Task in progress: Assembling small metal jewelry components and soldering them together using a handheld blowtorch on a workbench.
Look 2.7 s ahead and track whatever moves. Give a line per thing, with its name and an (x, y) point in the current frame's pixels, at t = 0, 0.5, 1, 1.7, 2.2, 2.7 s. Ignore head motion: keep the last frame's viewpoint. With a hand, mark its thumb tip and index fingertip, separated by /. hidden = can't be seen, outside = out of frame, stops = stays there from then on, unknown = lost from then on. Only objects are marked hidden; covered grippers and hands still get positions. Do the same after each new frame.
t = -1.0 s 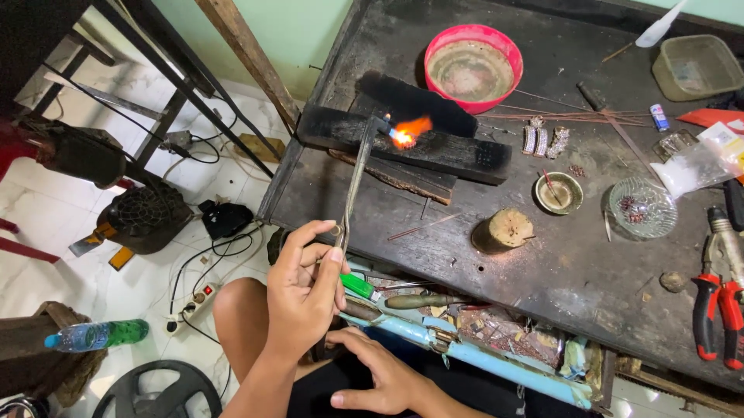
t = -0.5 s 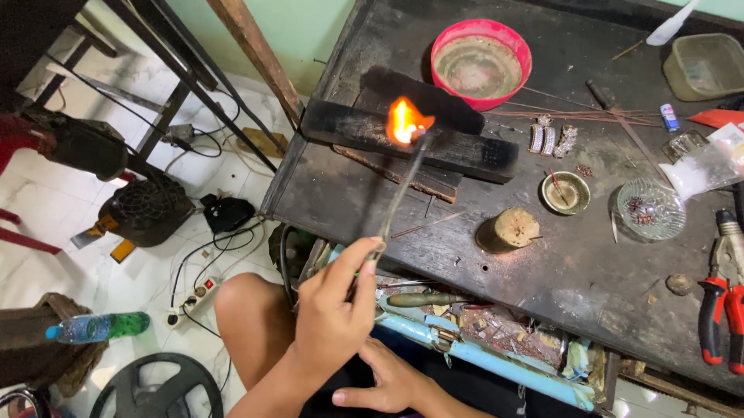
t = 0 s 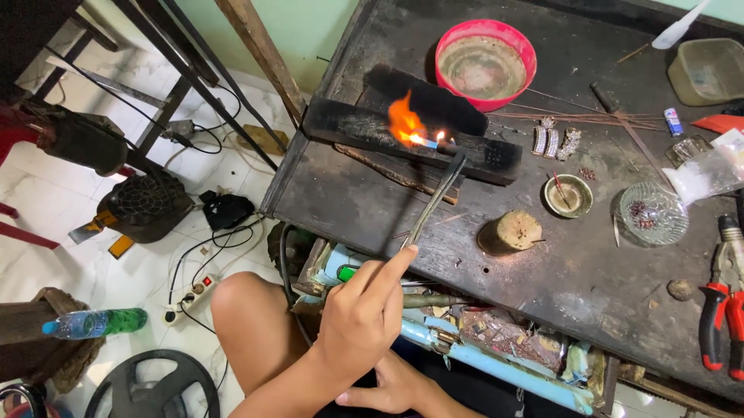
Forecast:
metal handheld blowtorch: (414, 235) (412, 234) (395, 231) (343, 216) (344, 216) (376, 227)
left hand: (384, 276)/(412, 252) (383, 273)/(411, 246) (378, 264)/(391, 240) (333, 239)/(331, 218) (334, 238)/(332, 215) (364, 261)/(364, 234)
right hand: (341, 396)/(334, 344) (340, 392)/(333, 337) (340, 394)/(333, 340) (335, 394)/(325, 332) (335, 396)/(324, 333) (340, 401)/(331, 329)

